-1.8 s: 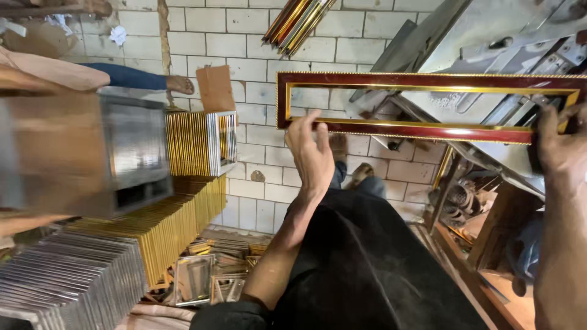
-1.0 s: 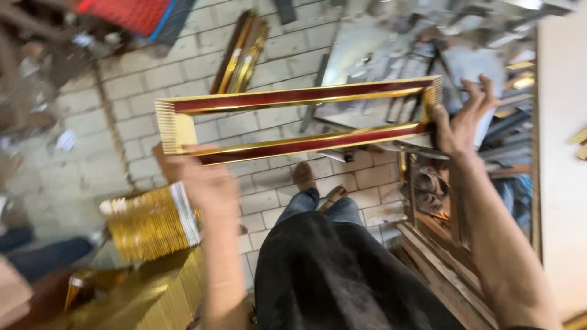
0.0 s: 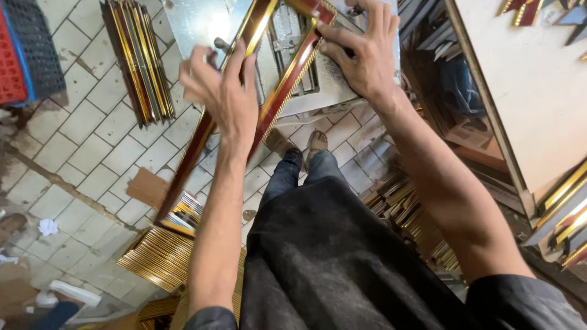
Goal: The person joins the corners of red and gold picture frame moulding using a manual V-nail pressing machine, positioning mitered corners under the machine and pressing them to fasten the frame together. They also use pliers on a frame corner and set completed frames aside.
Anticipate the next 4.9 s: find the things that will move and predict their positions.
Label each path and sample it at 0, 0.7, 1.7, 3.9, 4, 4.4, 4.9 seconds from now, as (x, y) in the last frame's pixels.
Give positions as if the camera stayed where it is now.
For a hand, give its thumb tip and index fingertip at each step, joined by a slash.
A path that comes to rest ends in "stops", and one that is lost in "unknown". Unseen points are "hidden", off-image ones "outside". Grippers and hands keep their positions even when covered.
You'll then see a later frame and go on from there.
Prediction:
red and gold picture frame: (246, 110) (229, 98) (283, 121) hidden hidden hidden hidden
long red and gold moulding strip: hidden hidden hidden hidden hidden (389, 87) (396, 73)
short red and gold moulding piece: hidden hidden hidden (256, 145) (258, 123) (265, 33) (271, 12)
left hand: (257, 69)/(245, 55) (264, 46)/(248, 33) (220, 148)/(206, 140) (256, 152)/(248, 142) (256, 113)/(255, 95) (265, 51)/(257, 31) (276, 37)/(258, 23)
right hand: (324, 52)/(326, 31) (317, 30)/(324, 18) (289, 140)/(277, 110) unknown

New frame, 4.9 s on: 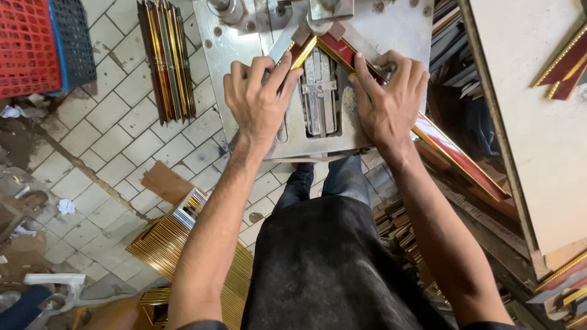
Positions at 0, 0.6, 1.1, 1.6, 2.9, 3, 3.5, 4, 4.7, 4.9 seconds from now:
long red and gold moulding strip: (415, 119) (417, 114) (420, 119) (403, 178) outside stops
short red and gold moulding piece: (298, 52) (297, 49) (298, 48) (303, 125) hidden hidden hidden hidden hidden hidden
long red and gold moulding strip: hidden hidden hidden hidden outside outside (411, 205) (414, 137) (412, 118) (419, 122)
short red and gold moulding piece: hidden hidden hidden hidden (435, 184) (418, 183) (352, 119) (289, 59) (297, 48) (297, 47)
left hand: (300, 75)/(285, 62) (304, 69)/(281, 68) (294, 68)/(279, 60) (289, 142)/(278, 127) (419, 202)/(410, 191) (405, 202)/(394, 194) (278, 173)/(285, 159) (289, 93)/(280, 79) (302, 74)/(285, 63) (296, 68)/(283, 69)
right hand: (356, 79)/(360, 61) (351, 71)/(364, 61) (350, 69)/(358, 55) (446, 222)/(453, 204) outside (564, 137)/outside (388, 213)/(377, 187) (385, 127)/(393, 109) (354, 77)/(359, 60) (352, 73)/(361, 66)

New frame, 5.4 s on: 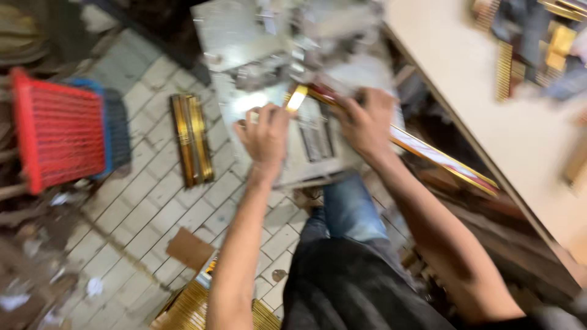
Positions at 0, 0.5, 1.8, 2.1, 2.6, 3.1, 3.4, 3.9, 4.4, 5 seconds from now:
long red and gold moulding strip: (576, 160) (576, 160) (372, 165) (307, 191) (301, 209) (290, 183) (290, 182) (292, 178) (279, 184) (193, 206)
short red and gold moulding piece: hidden hidden (433, 37) (355, 85) (341, 98) (321, 95) (318, 91) (322, 87) (314, 99) (301, 136)
long red and gold moulding strip: (402, 138) (380, 192) (290, 279) (256, 264) (238, 201) (247, 180) (246, 178) (256, 162) (249, 151) (228, 232)
short red and gold moulding piece: (294, 101) (275, 175) (212, 326) outside (187, 298) (202, 273) (203, 277) (210, 273) (208, 250) (95, 328)
left hand: (289, 118)/(285, 108) (327, 195)/(328, 176) (299, 261)/(288, 263) (254, 263)/(250, 266) (269, 173)/(265, 151) (292, 131)/(280, 115) (292, 123)/(279, 113) (296, 111)/(284, 102) (200, 250)/(188, 260) outside
right hand: (334, 114)/(339, 102) (424, 223)/(440, 201) (397, 125)/(432, 93) (330, 145)/(347, 108) (347, 148)/(346, 118) (332, 122)/(325, 108) (332, 118)/(327, 103) (337, 113)/(333, 101) (312, 101)/(321, 92) (335, 99)/(346, 71)

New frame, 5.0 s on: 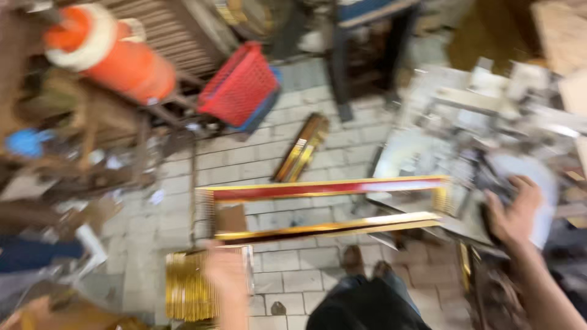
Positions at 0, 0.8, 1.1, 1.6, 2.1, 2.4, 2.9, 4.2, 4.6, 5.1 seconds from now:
long red and gold moulding strip: (326, 190) hidden hidden hidden hidden hidden hidden (404, 325) (400, 325) (396, 328)
short red and gold moulding piece: (442, 200) hidden hidden hidden hidden hidden hidden outside outside outside
long red and gold moulding strip: (326, 228) (360, 290) outside hidden hidden hidden hidden outside outside outside
short red and gold moulding piece: (207, 217) hidden hidden hidden outside outside outside outside outside outside
left hand: (210, 248)/(214, 241) (382, 259)/(375, 271) (412, 322)/outside (427, 325)/(432, 323) (417, 323)/(425, 316) (426, 327)/(426, 314) outside/(460, 313) (467, 329)/(458, 302) outside/(458, 305) outside/(455, 309)
right hand: (485, 193)/(512, 179) (503, 214)/(513, 199) outside outside (515, 275)/(525, 270) outside outside outside outside outside

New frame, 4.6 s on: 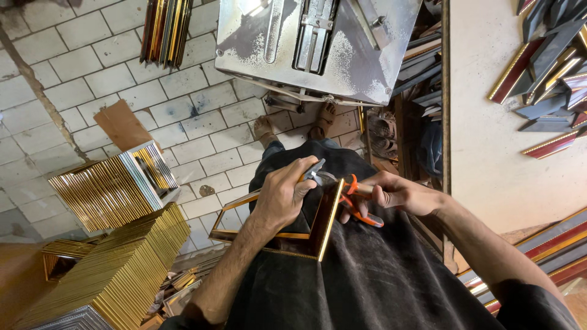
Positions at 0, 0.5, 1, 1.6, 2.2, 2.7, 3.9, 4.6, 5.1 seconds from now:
long red and gold moulding strip: (255, 195) (253, 198) (255, 199) (261, 199) (267, 194) (268, 195) (273, 191) (285, 194) (285, 193)
short red and gold moulding piece: (217, 223) (214, 227) (220, 222) (221, 219) (222, 212) (224, 211) (226, 207) (236, 188) (236, 188)
short red and gold moulding piece: (327, 218) (320, 218) (319, 230) (320, 240) (322, 239) (326, 238) (330, 238) (327, 264) (325, 259)
orange-handled pliers: (350, 196) (349, 195) (347, 205) (357, 216) (365, 214) (372, 215) (377, 208) (376, 233) (376, 230)
left hand: (312, 184)/(314, 159) (312, 184)/(313, 163) (313, 195)/(312, 172) (319, 208)/(318, 186) (323, 203)/(322, 185) (330, 205)/(327, 187) (339, 198)/(333, 185) (341, 245)/(330, 213) (343, 239)/(332, 210)
right hand: (369, 193)/(345, 207) (361, 186)/(362, 211) (360, 202)/(350, 220) (364, 213)/(359, 232) (367, 211)/(369, 228) (374, 212)/(374, 229) (383, 217)/(365, 222) (380, 247)/(376, 244) (379, 243)/(372, 235)

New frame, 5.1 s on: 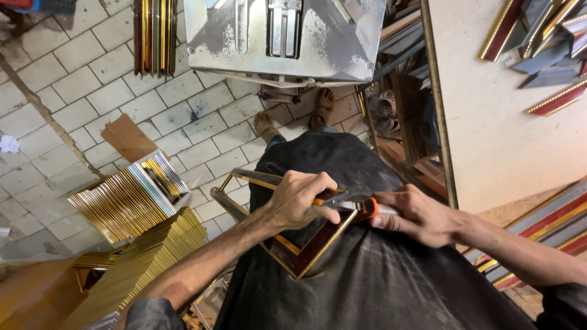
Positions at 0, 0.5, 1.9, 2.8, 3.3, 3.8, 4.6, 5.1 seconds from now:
long red and gold moulding strip: (275, 182) (263, 174) (198, 85) (205, 61) (203, 61) (216, 54) outside hidden
short red and gold moulding piece: (226, 182) (237, 182) (120, 169) (122, 139) (122, 139) hidden hidden hidden
long red and gold moulding strip: (257, 231) (260, 230) (234, 123) (252, 85) (252, 78) (240, 96) outside hidden
short red and gold moulding piece: (323, 243) (292, 231) (311, 24) outside outside (309, 21) outside outside
orange-handled pliers: (369, 208) (443, 115) hidden hidden hidden (558, 164) stops
left hand: (337, 221)/(326, 193) (301, 190)/(305, 174) (289, 18)/outside (266, 26)/(259, 2) (268, 21)/(259, 7) (203, 89)/(181, 80) (322, 57)/(317, 40) (318, 61)/(311, 48)
right hand: (378, 222)/(372, 215) (437, 136)/(435, 133) (308, 70)/(311, 39) (324, 23)/(319, 7) (320, 21)/(319, 3) (286, 62)/(296, 48) outside outside

